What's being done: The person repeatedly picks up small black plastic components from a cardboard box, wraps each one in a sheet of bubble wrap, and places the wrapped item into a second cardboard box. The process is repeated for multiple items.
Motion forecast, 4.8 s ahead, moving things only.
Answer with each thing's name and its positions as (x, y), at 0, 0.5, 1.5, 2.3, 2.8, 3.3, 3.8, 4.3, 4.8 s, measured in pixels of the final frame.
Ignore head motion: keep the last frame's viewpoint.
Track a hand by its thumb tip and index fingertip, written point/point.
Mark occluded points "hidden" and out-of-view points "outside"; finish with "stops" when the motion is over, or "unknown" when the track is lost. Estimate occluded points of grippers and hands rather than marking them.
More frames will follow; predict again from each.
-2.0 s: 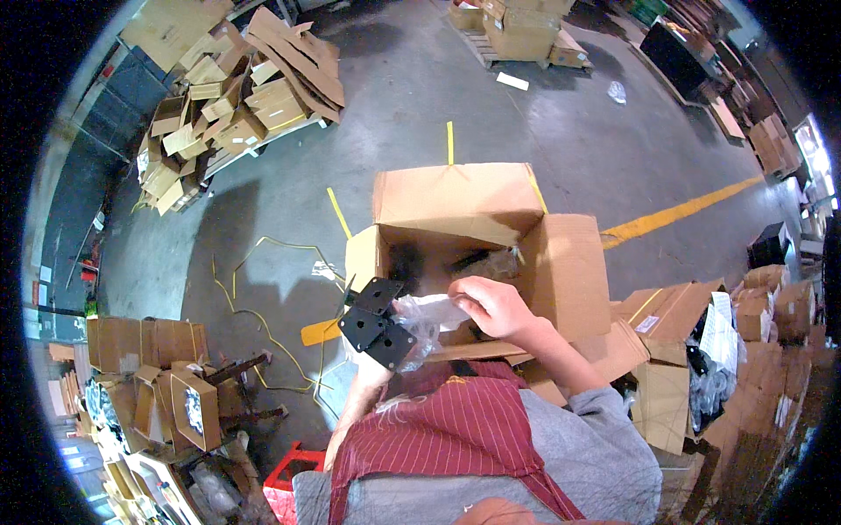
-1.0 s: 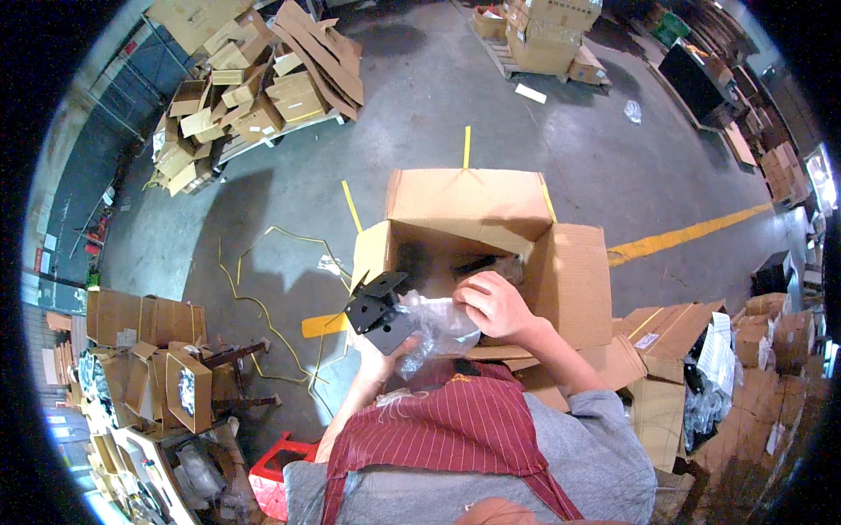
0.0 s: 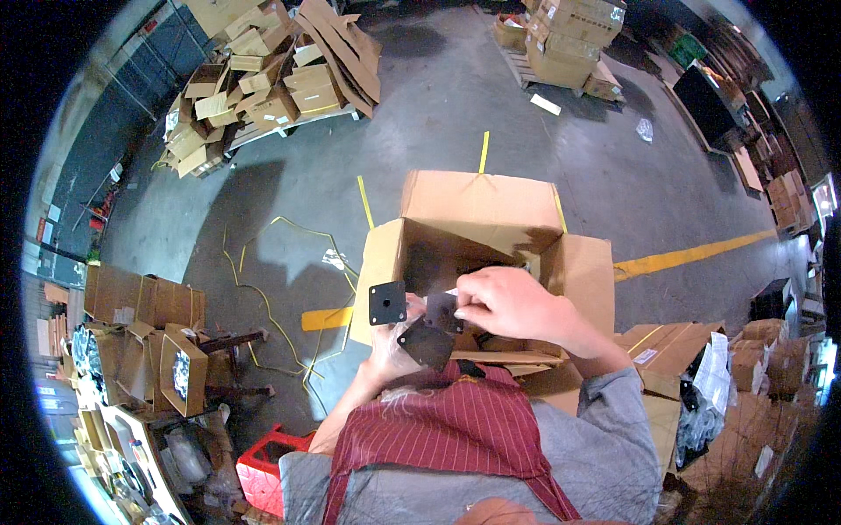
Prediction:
bunch of black metal legs with square plates: (417, 323) (410, 307) (358, 332) (331, 374) (340, 365) (344, 356) (353, 351) (377, 328) (397, 323)
white sticker sheet: hidden hidden (423, 330) (400, 368) (410, 362) (413, 360) (413, 355) hidden hidden
left hand: (437, 340)/(429, 314) (442, 325)/(432, 303) (397, 358)/(382, 327) (367, 399)/(356, 367) (373, 393)/(363, 373) (379, 387)/(367, 359) (385, 374)/(366, 354) (405, 342)/(390, 323) (424, 338)/(411, 310)
right hand: (462, 313)/(473, 299) (439, 322)/(434, 312) (456, 324)/(453, 311) (422, 364)/(419, 358) (428, 362)/(430, 353) (431, 356)/(434, 351) (431, 348)/(428, 342) (415, 350)/(425, 339) (390, 302)/(381, 290)

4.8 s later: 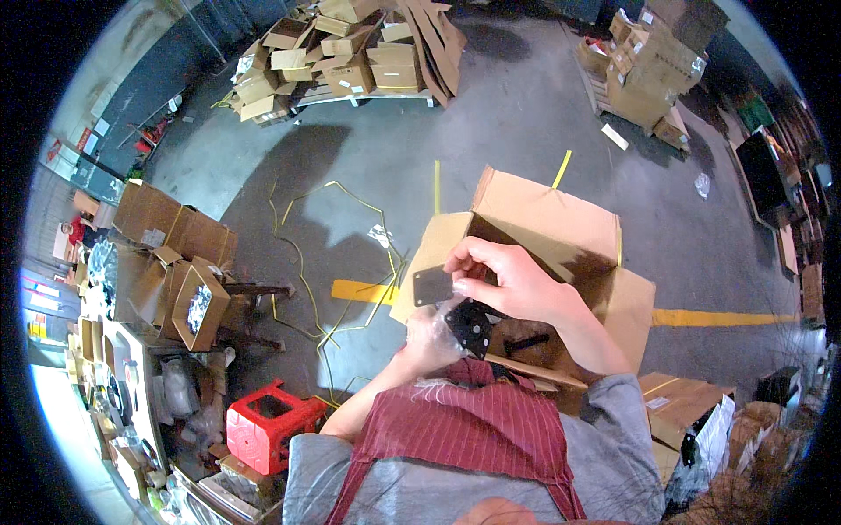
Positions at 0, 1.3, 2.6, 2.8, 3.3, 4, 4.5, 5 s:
bunch of black metal legs with square plates: (453, 308) (467, 296) (558, 469) (562, 493) (561, 519) (591, 441) (607, 424) hidden
white sticker sheet: hidden hidden (584, 481) (573, 508) outside outside outside outside
left hand: (475, 330)/(471, 299) (469, 331)/(472, 293) (537, 491)/(567, 469) (542, 514)/(567, 503) outside (571, 457)/(595, 444) (589, 440)/(608, 423) (550, 441)/(570, 437)
right hand: (463, 284)/(458, 271) (488, 280)/(486, 248) (558, 516)/(616, 516) outside outside outside outside outside

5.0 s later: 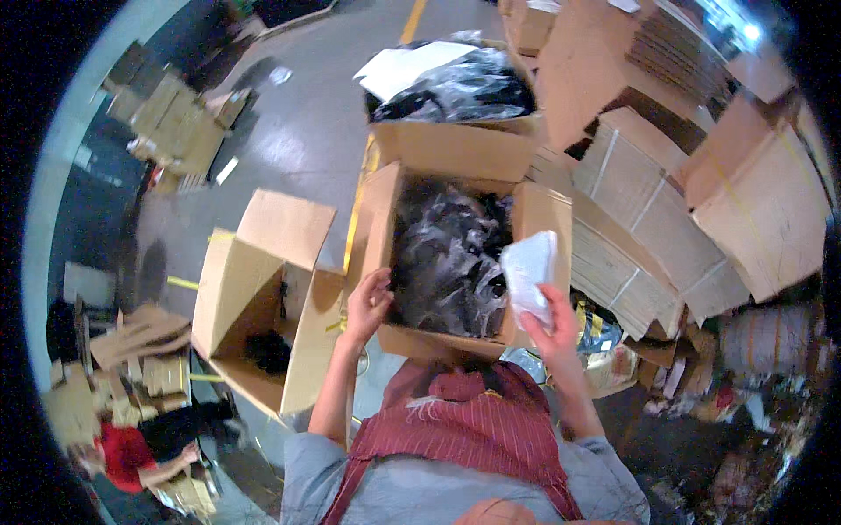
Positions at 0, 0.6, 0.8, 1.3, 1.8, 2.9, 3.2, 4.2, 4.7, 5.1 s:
white sticker sheet: (530, 277) (427, 310) (398, 309) hidden hidden hidden hidden hidden hidden hidden
small clear plastic bag: hidden hidden hidden (332, 313) (258, 355) (244, 387) (246, 372) (254, 438) (261, 410) hidden
bunch of black legs in plastic sleeves: hidden hidden hidden hidden hidden (224, 351) (244, 373) (261, 434) (267, 408) (272, 377)
black leg in plastic sleeve: hidden hidden hidden hidden hidden hidden hidden (339, 341) (278, 351) (275, 368)
left hand: (387, 294)/(383, 270) (282, 344)/(278, 337) (300, 326)/(292, 318) (320, 302)/(325, 306) (248, 353)/(258, 353) (236, 383)/(239, 381) (250, 364)/(254, 354) (254, 423)/(255, 418) (258, 393)/(265, 385) (269, 377)/(274, 368)
right hand: (523, 316)/(535, 289) (454, 323)/(444, 296) (427, 308)/(406, 273) (308, 318)/(302, 310) (247, 342)/(248, 340) (214, 315)/(223, 322) (236, 370)/(238, 374) (351, 347)/(350, 345) (284, 357)/(279, 354) (282, 382)/(295, 381)

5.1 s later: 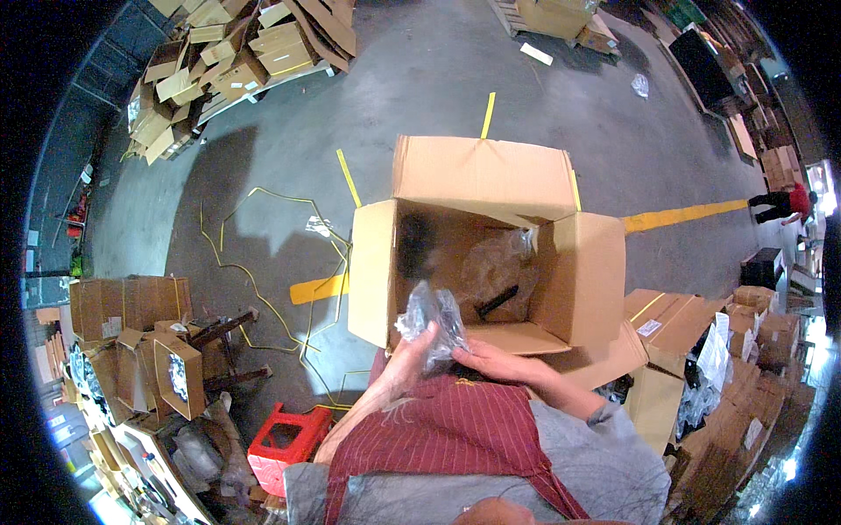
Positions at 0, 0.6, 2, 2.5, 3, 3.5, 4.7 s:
bunch of black legs in plastic sleeves: (432, 325) (415, 344) (402, 331) (385, 331) (395, 334) (409, 315) (475, 292)
black metal leg with square plate: (497, 301) hidden (486, 315) (498, 261) (530, 282) (543, 283) (550, 392)
small clear plastic bag: hidden hidden hidden hidden hidden (499, 270) (537, 338)
left hand: (438, 331)/(443, 321) (435, 372)/(439, 350) (415, 355)/(420, 327) (405, 354)/(403, 334) (420, 351)/(416, 331) (433, 331)/(428, 313) (489, 328)/(506, 296)
right hand: (444, 357)/(439, 351) (408, 230)/(407, 229) (490, 314)/(488, 309) (493, 271)/(496, 271) (518, 269)/(526, 267) (532, 276)/(528, 264) (546, 369)/(554, 365)

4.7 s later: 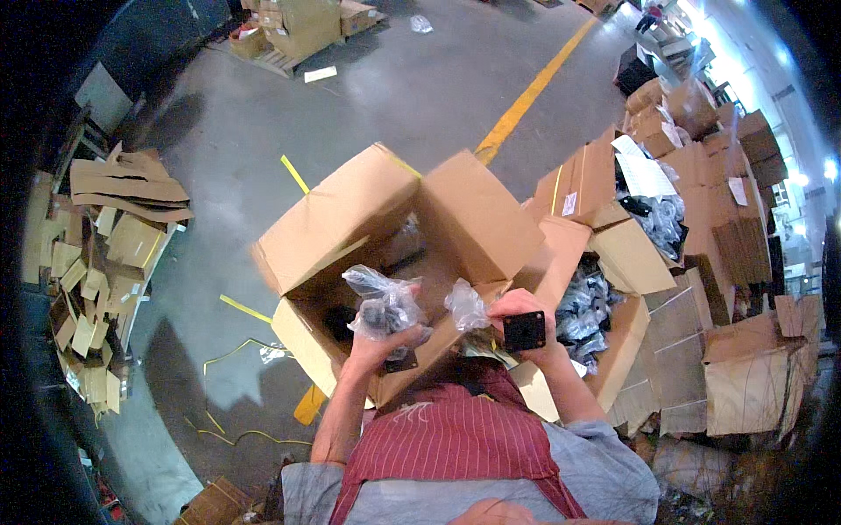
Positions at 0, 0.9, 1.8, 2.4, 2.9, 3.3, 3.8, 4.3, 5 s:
bunch of black legs in plastic sleeves: (386, 316) (494, 410) (524, 423) (496, 370) (498, 369) (503, 365) (523, 379) (508, 384) (534, 397)
black metal leg with square plate: (523, 331) (644, 354) (595, 356) (552, 379) (553, 336) hidden hidden hidden hidden
small clear plastic bag: (465, 306) (538, 374) (557, 385) (546, 406) (556, 353) hidden hidden hidden hidden
left hand: (421, 333)/(412, 298) (505, 406)/(501, 385) (530, 424)/(534, 395) (514, 373)/(505, 354) (511, 364)/(510, 351) (522, 361)/(519, 350) (517, 358)/(532, 354) (497, 348)/(525, 351) (528, 373)/(538, 380)
right hand: (496, 321)/(497, 314) (676, 349)/(633, 345) (579, 361)/(587, 349) (545, 397)/(530, 373) (558, 314)/(532, 317) (509, 322)/(507, 315) (546, 354)/(533, 350) (554, 350)/(548, 337) (548, 401)/(522, 376)

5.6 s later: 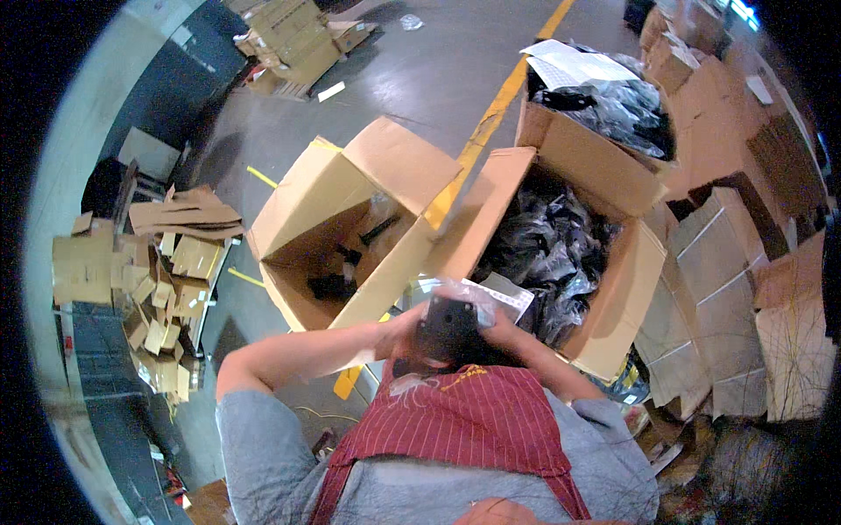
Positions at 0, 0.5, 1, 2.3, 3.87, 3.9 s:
bunch of black legs in plastic sleeves: (447, 325) (438, 304) (442, 298) (443, 313) (418, 287) (420, 287)
left hand: (450, 303)/(467, 329) (439, 313)/(451, 314) (451, 309)/(454, 299) (449, 323)/(456, 321) (419, 306)/(438, 288) (424, 306)/(442, 288)
right hand: (444, 325)/(437, 296) (501, 255)/(491, 247) (458, 303)/(442, 301) (466, 325)/(456, 324) (464, 276)/(463, 266) (467, 274)/(466, 266)

